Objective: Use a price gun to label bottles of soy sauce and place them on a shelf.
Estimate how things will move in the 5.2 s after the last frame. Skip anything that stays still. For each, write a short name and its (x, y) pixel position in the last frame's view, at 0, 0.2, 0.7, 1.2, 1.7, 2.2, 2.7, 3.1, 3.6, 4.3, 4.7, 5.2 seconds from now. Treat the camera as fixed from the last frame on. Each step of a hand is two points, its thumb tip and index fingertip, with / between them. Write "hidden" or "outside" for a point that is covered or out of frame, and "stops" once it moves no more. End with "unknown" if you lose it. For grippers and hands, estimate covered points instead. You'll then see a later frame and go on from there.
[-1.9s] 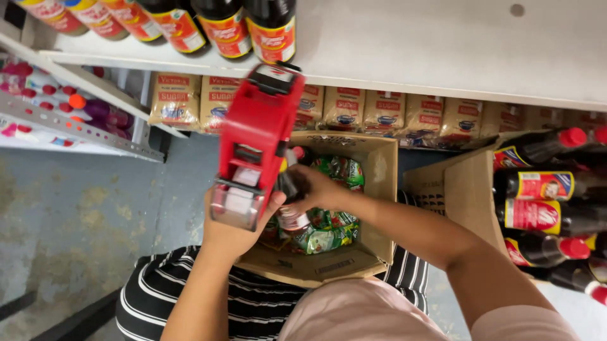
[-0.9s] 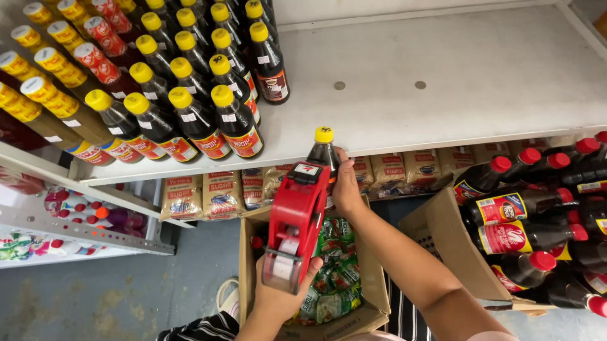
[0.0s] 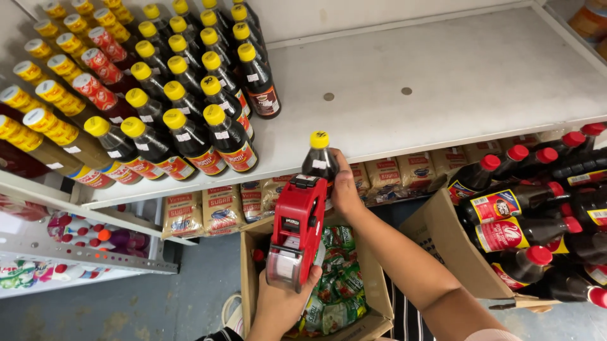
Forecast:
red price gun: (298, 230) (289, 231) (259, 230) (253, 229) (259, 235) (254, 236) (249, 237) (250, 230) (255, 249) (224, 248) (221, 251) (227, 246)
yellow-capped Patis bottle: (321, 169) (328, 168) (333, 163) (323, 161) (272, 112) (271, 105) (263, 105) (265, 114) stops
left hand: (318, 270)/(305, 260) (315, 271)/(299, 255) (291, 264)/(281, 256) (286, 261)/(276, 253) (292, 264)/(275, 250) (289, 266)/(273, 246) (283, 262)/(273, 242) (282, 266)/(270, 252) (287, 283)/(272, 263) (267, 281)/(252, 261) (267, 283)/(249, 261) (272, 282)/(253, 258)
right hand: (345, 177)/(319, 152) (352, 168)/(330, 144) (356, 139)/(328, 145) (323, 142)/(317, 134) (285, 82)/(271, 88) (265, 130)/(293, 98) (260, 130)/(278, 99) (293, 157)/(308, 134) (319, 224)/(319, 218) (302, 263)/(296, 244) (296, 272)/(295, 243) (293, 271)/(293, 240)

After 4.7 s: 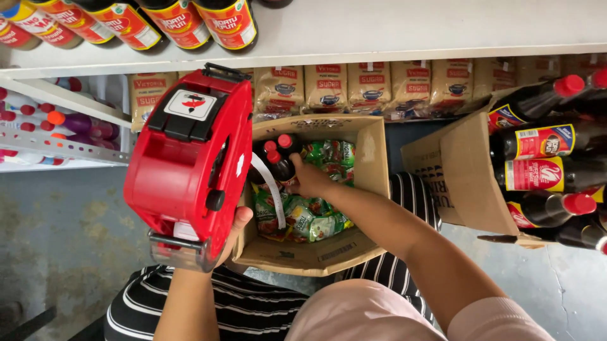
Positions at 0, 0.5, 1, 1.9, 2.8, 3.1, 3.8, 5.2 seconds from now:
red price gun: (192, 166) (200, 161) (204, 155) (208, 156) (273, 165) (295, 160) (297, 163) (300, 164)
red-capped soy sauce bottle: (285, 172) (285, 173) (308, 167) (320, 166) hidden hidden hidden hidden
left hand: (251, 212)/(230, 182) (258, 213)/(236, 179) (265, 212)/(243, 168) (277, 218)/(264, 174) (316, 226)/(297, 192) (322, 219)/(300, 200) (305, 214)/(286, 193) (313, 214)/(293, 190)
right hand: (288, 192)/(291, 160) (285, 192)/(289, 156) (315, 149)/(292, 148) (309, 184)/(315, 141) (336, 139)/(341, 126) (344, 185)/(354, 151) (341, 169)/(341, 149) (346, 169)/(350, 148)

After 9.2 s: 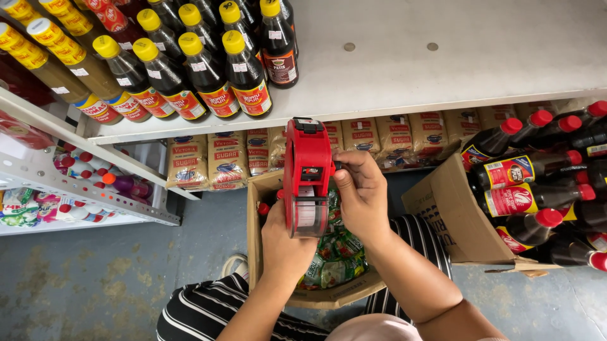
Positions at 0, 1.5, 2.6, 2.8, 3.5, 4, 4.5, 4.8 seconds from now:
red price gun: (308, 175) (307, 176) (308, 175) (307, 175) (310, 177) (312, 181) (286, 173) (252, 168)
left hand: (316, 216)/(305, 197) (312, 217)/(303, 200) (316, 215)/(305, 200) (317, 214)/(307, 196) (318, 216)/(305, 197) (317, 219)/(309, 202) (313, 212)/(298, 205) (288, 204)/(271, 204)
right hand: (336, 170)/(337, 159) (333, 171)/(336, 161) (337, 172)/(339, 163) (340, 172)/(339, 158) (337, 170)/(343, 141) (339, 174)/(341, 129) (325, 173)/(324, 158) (300, 235)/(296, 207)

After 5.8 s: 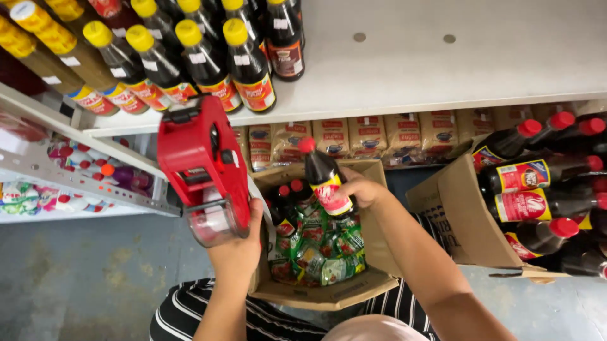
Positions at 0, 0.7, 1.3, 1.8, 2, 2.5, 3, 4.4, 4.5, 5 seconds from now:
red price gun: (205, 170) (288, 178) (303, 174) (302, 170) (299, 166) (295, 164) (304, 165) (271, 169) stops
red-capped soy sauce bottle: (325, 180) (349, 116) (329, 103) (327, 99) (327, 99) (327, 101) (337, 96) (347, 46) stops
left hand: (258, 200)/(232, 189) (324, 222)/(309, 207) (334, 213)/(319, 206) (336, 210)/(321, 205) (333, 207)/(319, 200) (330, 206)/(311, 196) (334, 209)/(320, 206) (311, 205)/(297, 198) stops
right hand: (338, 196)/(318, 180) (379, 107)/(330, 114) (358, 100)/(320, 102) (355, 98)/(318, 99) (354, 98)/(320, 97) (352, 102)/(313, 100) (361, 99)/(324, 96) (346, 70)/(341, 21) (343, 67)/(346, 11) (329, 50)/(336, 27)

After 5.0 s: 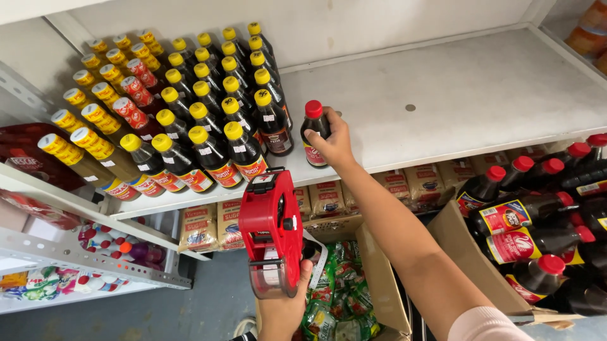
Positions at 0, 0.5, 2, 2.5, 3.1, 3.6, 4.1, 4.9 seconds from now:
red price gun: (271, 232) (271, 230) (300, 244) (293, 246) (281, 242) (276, 272) (263, 292) (231, 269)
red-capped soy sauce bottle: (316, 135) (314, 134) (281, 146) (272, 151) stops
left hand: (309, 262)/(296, 259) (309, 261)/(295, 256) (327, 275)/(310, 257) (323, 276)/(308, 259) (311, 274)/(297, 273) (307, 297)/(288, 292) (297, 323)/(280, 323) (276, 312)/(268, 297)
right hand: (308, 132)/(311, 115) (309, 135)/(318, 110) (280, 174)/(292, 138) (287, 175)/(301, 137) (315, 260)/(311, 254) (269, 303)/(259, 291) (267, 283)/(269, 260) (353, 241)/(319, 259)

